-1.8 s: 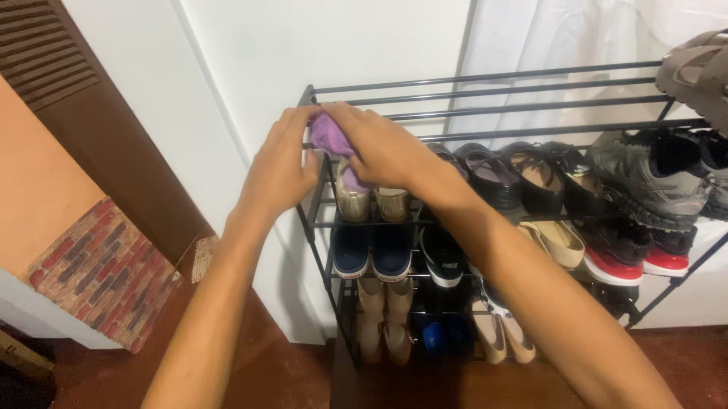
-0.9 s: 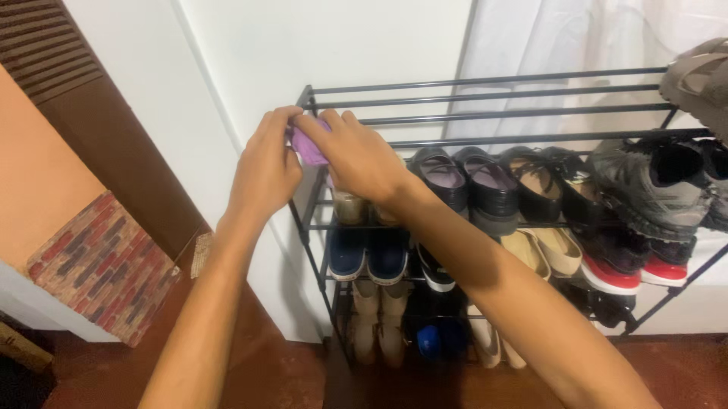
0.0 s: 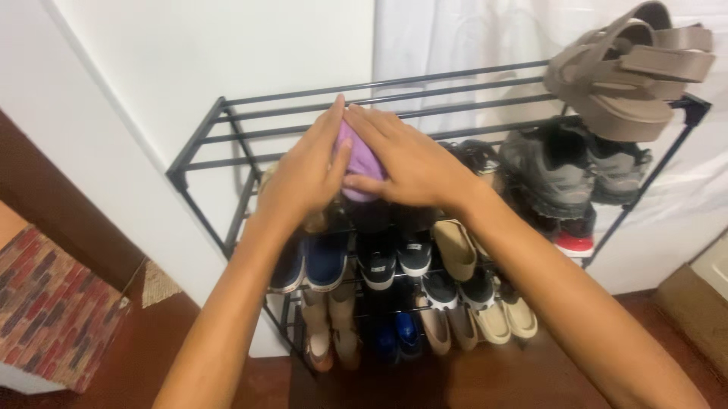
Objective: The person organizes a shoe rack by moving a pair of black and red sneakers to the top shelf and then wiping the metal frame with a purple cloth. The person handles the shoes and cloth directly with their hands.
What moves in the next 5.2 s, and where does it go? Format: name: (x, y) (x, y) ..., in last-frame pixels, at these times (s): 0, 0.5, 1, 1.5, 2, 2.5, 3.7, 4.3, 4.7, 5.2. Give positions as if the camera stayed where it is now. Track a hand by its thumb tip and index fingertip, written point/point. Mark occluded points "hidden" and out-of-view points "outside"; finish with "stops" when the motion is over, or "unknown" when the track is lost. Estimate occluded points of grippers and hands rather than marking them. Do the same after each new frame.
purple cloth: (358, 159) (417, 158) (489, 151) (523, 145) (496, 149) (426, 157) (282, 166) (247, 169) (222, 176) (195, 171)
left hand: (347, 142)/(336, 93) (410, 145)/(402, 90) (489, 146)/(480, 84) (521, 139)/(518, 84) (494, 139)/(490, 91) (422, 147)/(412, 102) (278, 161)/(262, 117) (227, 158)/(220, 133) (198, 164)/(195, 139) (172, 156)/(169, 133)
right hand: (353, 174)/(350, 109) (419, 159)/(418, 107) (501, 148)/(495, 99) (546, 148)/(531, 96) (511, 143)/(501, 103) (436, 151)/(424, 111) (288, 164)/(272, 124) (268, 168)/(242, 130) (241, 164)/(209, 136) (192, 170)/(183, 149)

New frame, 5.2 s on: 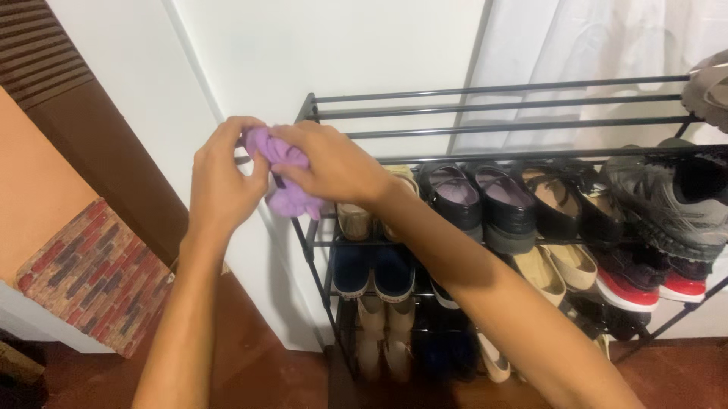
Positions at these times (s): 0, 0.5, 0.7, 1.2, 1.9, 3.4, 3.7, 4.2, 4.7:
purple cloth: (282, 166) (283, 127) (276, 96) (264, 122) (273, 126) (389, 123) (432, 120) (507, 122) (581, 117)
left hand: (261, 148)/(262, 124) (298, 151)/(259, 102) (293, 142)/(267, 110) (256, 126)/(271, 119) (262, 129)/(245, 117) (390, 130)/(383, 108) (436, 132)/(430, 92) (509, 135)/(509, 92) (591, 134)/(591, 88)
right hand: (281, 165)/(274, 142) (294, 107)/(280, 97) (294, 89)/(280, 60) (294, 138)/(264, 123) (292, 143)/(278, 133) (401, 135)/(395, 126) (445, 139)/(435, 124) (518, 142)/(510, 122) (593, 139)/(590, 122)

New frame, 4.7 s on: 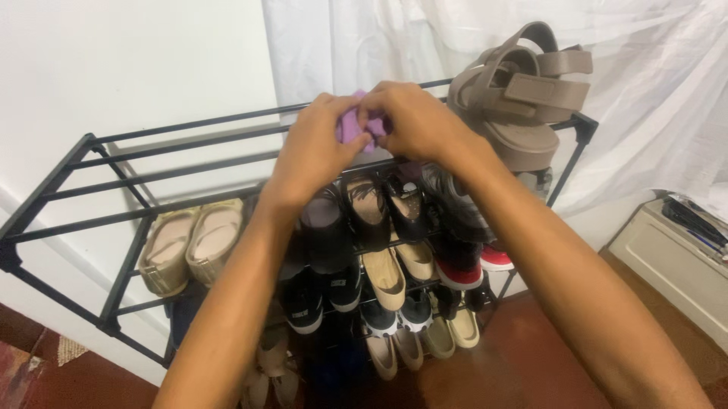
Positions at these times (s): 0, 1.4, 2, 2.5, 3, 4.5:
purple cloth: (358, 125) (254, 153) (163, 172) (91, 187) (73, 196) (297, 151)
left hand: (368, 140)/(359, 97) (253, 172)/(243, 124) (165, 191)/(149, 141) (92, 207)/(73, 156) (73, 214)/(56, 165) (289, 162)/(285, 119)
right hand: (376, 143)/(368, 128) (281, 161)/(259, 147) (195, 173)/(172, 161) (110, 185)/(81, 172) (82, 193)/(63, 183) (313, 151)/(292, 140)

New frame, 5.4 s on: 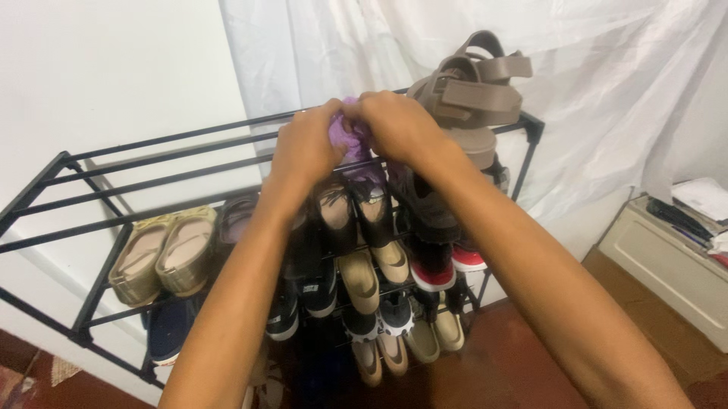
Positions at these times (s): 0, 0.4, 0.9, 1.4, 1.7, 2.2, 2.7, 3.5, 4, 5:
purple cloth: (351, 139) (355, 136) (330, 138) (265, 153) (224, 166) (158, 180) (105, 191) (93, 181) (155, 139) (253, 212)
left hand: (345, 147)/(344, 112) (352, 146)/(349, 106) (326, 151)/(324, 112) (262, 165)/(254, 128) (221, 178)/(209, 136) (160, 193)/(144, 153) (106, 203)/(93, 167) (78, 185)/(61, 152) (144, 153)/(114, 112) (235, 224)/(214, 193)
right hand: (368, 127)/(352, 121) (373, 131)/(357, 123) (357, 141)/(332, 125) (286, 146)/(260, 134) (242, 158)/(220, 149) (166, 173)/(141, 158) (118, 189)/(98, 182) (88, 175)/(83, 143) (160, 147)/(134, 97) (295, 209)/(276, 183)

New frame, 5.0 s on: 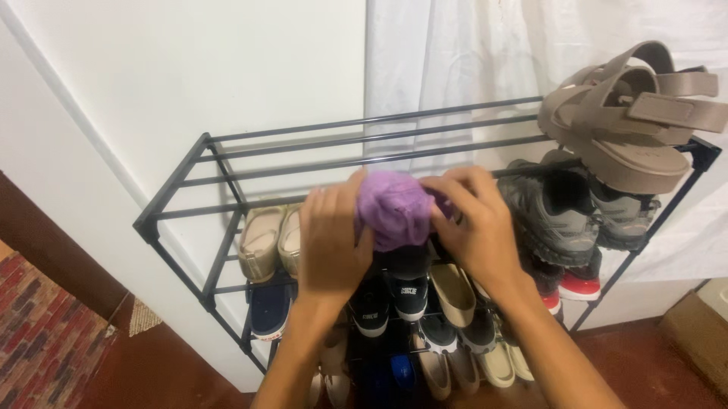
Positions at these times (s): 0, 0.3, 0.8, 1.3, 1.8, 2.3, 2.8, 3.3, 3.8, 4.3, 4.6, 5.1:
purple cloth: (394, 209) (366, 210) (348, 210) (411, 282) (436, 331) (428, 344) (438, 259) (411, 267) (414, 263) (432, 224) (416, 210) (442, 190)
left hand: (371, 218)/(361, 185) (338, 217)/(351, 180) (314, 207)/(332, 175) (380, 290)/(383, 273) (401, 338)/(397, 308) (404, 322)/(412, 300) (377, 256)/(397, 215) (378, 258)/(398, 219) (378, 269)/(393, 217) (361, 227)/(393, 202) (399, 242)/(401, 194) (400, 226)/(376, 230)
right hand: (434, 212)/(425, 183) (403, 208)/(392, 186) (382, 208)/(371, 185) (460, 286)/(435, 248) (441, 335)/(447, 298) (424, 343)/(442, 311) (421, 261)/(430, 240) (409, 275)/(411, 255) (415, 263)/(417, 237) (424, 212)/(433, 181) (404, 201)/(422, 156) (436, 171)/(458, 148)

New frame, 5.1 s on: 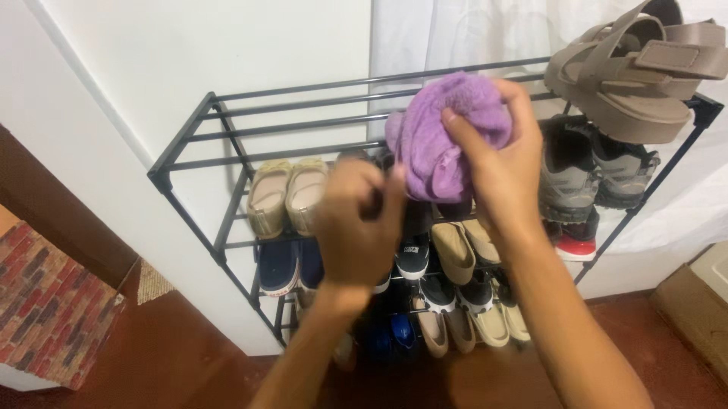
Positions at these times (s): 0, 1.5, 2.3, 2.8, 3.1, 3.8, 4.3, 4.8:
purple cloth: (448, 136) (423, 71) (367, 113) (409, 108) (443, 100) (447, 108) (435, 111) (381, 118)
left hand: (407, 172)/(384, 178) (346, 120)/(348, 107) (348, 128)/(344, 96) (396, 132)/(383, 85) (448, 109)/(423, 78) (443, 112)/(440, 54) (423, 109)/(422, 71) (369, 112)/(364, 82)
right hand: (443, 117)/(464, 94) (429, 74)/(407, 23) (377, 113)/(351, 91) (421, 118)/(391, 85) (445, 114)/(433, 67) (443, 98)/(435, 74) (435, 105)/(422, 72) (382, 107)/(366, 77)

